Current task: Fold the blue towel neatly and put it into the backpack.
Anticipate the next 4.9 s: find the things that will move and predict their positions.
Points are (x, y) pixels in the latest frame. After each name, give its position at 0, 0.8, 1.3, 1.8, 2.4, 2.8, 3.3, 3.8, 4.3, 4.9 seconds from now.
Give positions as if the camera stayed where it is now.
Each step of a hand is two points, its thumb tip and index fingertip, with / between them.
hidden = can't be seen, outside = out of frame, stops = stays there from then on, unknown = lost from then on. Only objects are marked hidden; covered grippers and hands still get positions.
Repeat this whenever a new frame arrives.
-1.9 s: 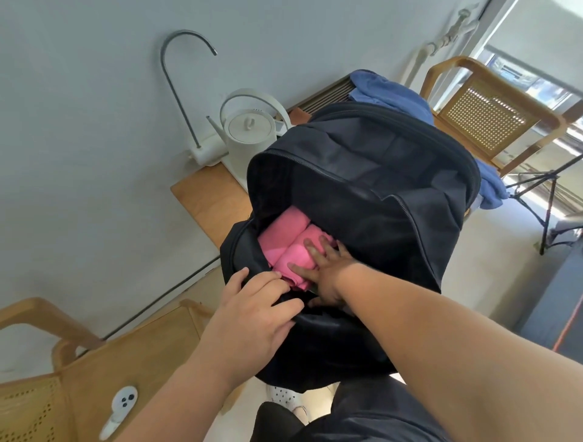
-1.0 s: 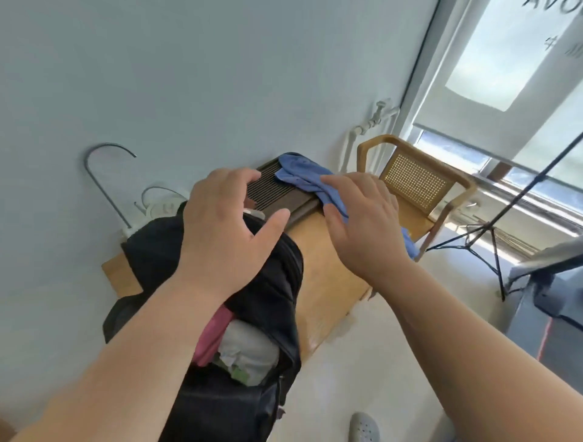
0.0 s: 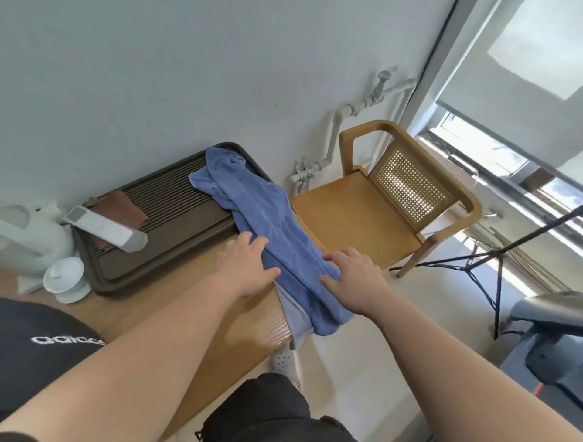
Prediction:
blue towel: (278, 235) (278, 235) (280, 229) (296, 219) (314, 204) (343, 230) (309, 301) (291, 292) (281, 284) (278, 281)
left hand: (281, 267)/(266, 240) (286, 268)/(273, 244) (285, 236)/(275, 213) (284, 200)/(266, 203) (284, 202)/(265, 215) (314, 243)/(300, 253) (260, 313)/(263, 327) (237, 281)/(232, 289) (221, 264)/(218, 264) (222, 257)/(213, 253)
right hand: (322, 274)/(323, 255) (307, 254)/(315, 250) (302, 224)/(298, 230) (303, 202)/(305, 194) (355, 157)/(370, 162) (391, 174)/(400, 164) (346, 244)/(347, 245) (326, 235)/(315, 237) (313, 226)/(305, 221) (300, 209)/(299, 205)

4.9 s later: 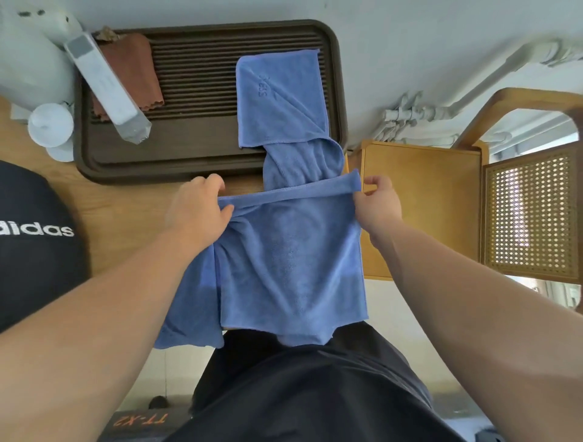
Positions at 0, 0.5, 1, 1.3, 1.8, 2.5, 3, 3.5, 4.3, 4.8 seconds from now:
blue towel: (278, 264) (283, 260) (280, 270) (267, 266) (241, 276) (251, 271) (251, 263) (209, 279) (256, 265) (244, 258)
left hand: (228, 204)/(220, 192) (291, 294)/(264, 247) (253, 304)/(233, 272) (215, 323)/(176, 297) (153, 306)/(137, 314) (150, 326)/(140, 316) (133, 327)/(124, 332) (99, 323)/(70, 334) (167, 341)/(160, 354) (157, 348)/(144, 362)
right hand: (358, 193)/(362, 184) (347, 274)/(358, 272) (356, 271)/(367, 243) (282, 293)/(280, 261) (259, 307)/(268, 272) (207, 287)/(209, 291) (174, 309)/(154, 285) (103, 297)/(112, 299) (163, 296)/(173, 286) (152, 273)/(160, 277)

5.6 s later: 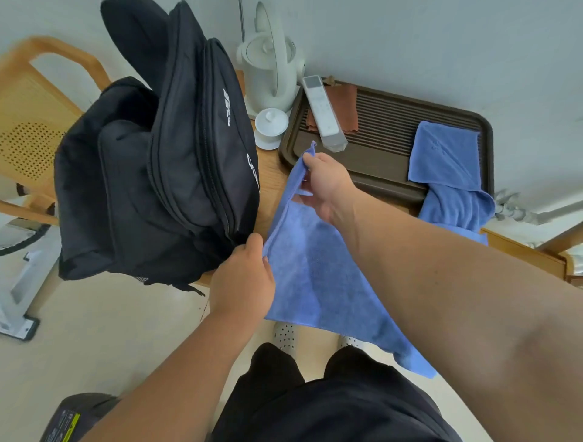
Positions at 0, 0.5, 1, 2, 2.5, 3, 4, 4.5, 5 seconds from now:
blue towel: (328, 269) (387, 275) (400, 283) (385, 294) (361, 294) (369, 290) (363, 290) (363, 284) (365, 284)
left hand: (261, 252)/(256, 256) (337, 275)/(332, 284) (372, 295)/(375, 295) (312, 279)/(308, 287) (297, 277)/(287, 267) (310, 231)/(313, 230) (311, 223)/(317, 226) (315, 215)/(311, 217) (308, 227)/(314, 217)
right hand: (304, 160)/(297, 167) (378, 183)/(372, 183) (420, 228)/(415, 215) (362, 269)/(357, 241) (346, 274)/(347, 255) (399, 244)/(387, 230) (345, 244)/(345, 248) (362, 235)/(356, 228) (350, 237)/(346, 222)

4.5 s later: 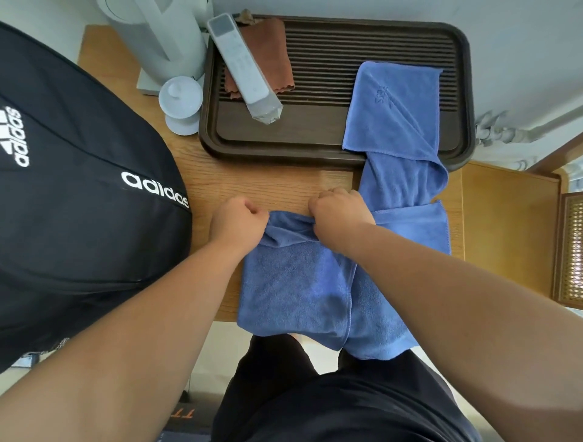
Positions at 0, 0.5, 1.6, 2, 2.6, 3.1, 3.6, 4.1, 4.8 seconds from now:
blue towel: (332, 278) (334, 279) (342, 274) (346, 276) (351, 281) (347, 284) (399, 307) (372, 277) (390, 272)
left hand: (262, 209)/(259, 211) (257, 225)/(263, 210) (300, 240)/(297, 212) (315, 270)/(303, 253) (353, 336)/(341, 339) (328, 340)/(330, 340) (392, 374)/(398, 387) (408, 339)/(417, 342) (471, 337)/(462, 332)
right hand: (324, 219)/(316, 211) (307, 228)/(302, 209) (345, 220)/(347, 205) (353, 212)/(343, 209) (355, 221)/(339, 208) (361, 230)/(361, 232) (429, 190)/(424, 205) (427, 238)/(418, 226) (459, 230)/(443, 208)

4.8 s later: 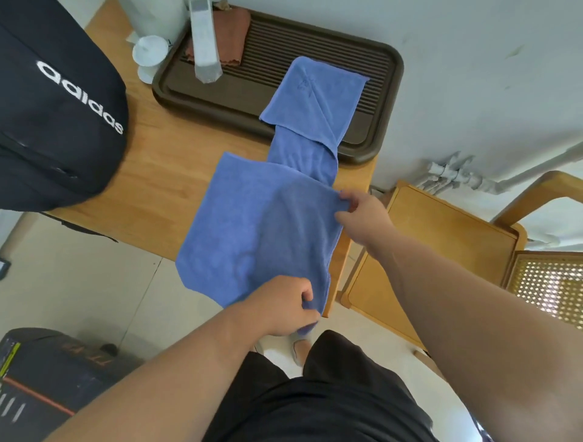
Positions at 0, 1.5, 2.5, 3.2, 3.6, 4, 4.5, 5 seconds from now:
blue towel: (266, 232) (253, 238) (231, 230) (274, 194) (261, 216) (264, 230) stops
left hand: (316, 311)/(312, 304) (200, 162)/(193, 157) (164, 136)/(180, 121) (219, 93)/(225, 96) (190, 171)/(193, 173) (181, 235)/(177, 236) (199, 226)/(188, 224) (228, 212)/(219, 202)
right hand: (343, 215)/(339, 196) (330, 218)/(327, 214) (340, 207)/(341, 200) (391, 143)/(383, 147) (353, 231)/(346, 229) (328, 292)/(324, 285) (309, 263)/(324, 265) (241, 240)/(270, 196)

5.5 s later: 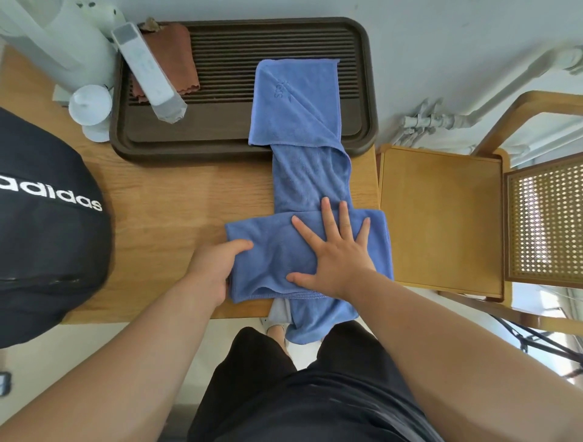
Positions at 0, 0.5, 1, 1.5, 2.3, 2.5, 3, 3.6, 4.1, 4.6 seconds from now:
blue towel: (301, 255) (303, 255) (320, 253) (355, 243) (354, 251) (354, 251) (346, 253) (308, 237) (199, 268) (202, 272)
left hand: (253, 243)/(248, 241) (238, 248)/(233, 238) (274, 245)/(269, 215) (390, 250)/(387, 241) (377, 279)/(338, 219) (373, 278)/(337, 220) (335, 272)/(318, 270) (270, 246)/(274, 228) (170, 271)/(158, 248) (182, 261)/(176, 219)
right hand: (287, 272)/(297, 214) (285, 284)/(272, 247) (303, 268)/(296, 236) (392, 240)/(383, 222) (376, 242)/(381, 231) (358, 249)/(351, 211) (354, 235)/(346, 204) (335, 232)/(334, 221) (218, 269)/(229, 260) (214, 260)/(202, 216)

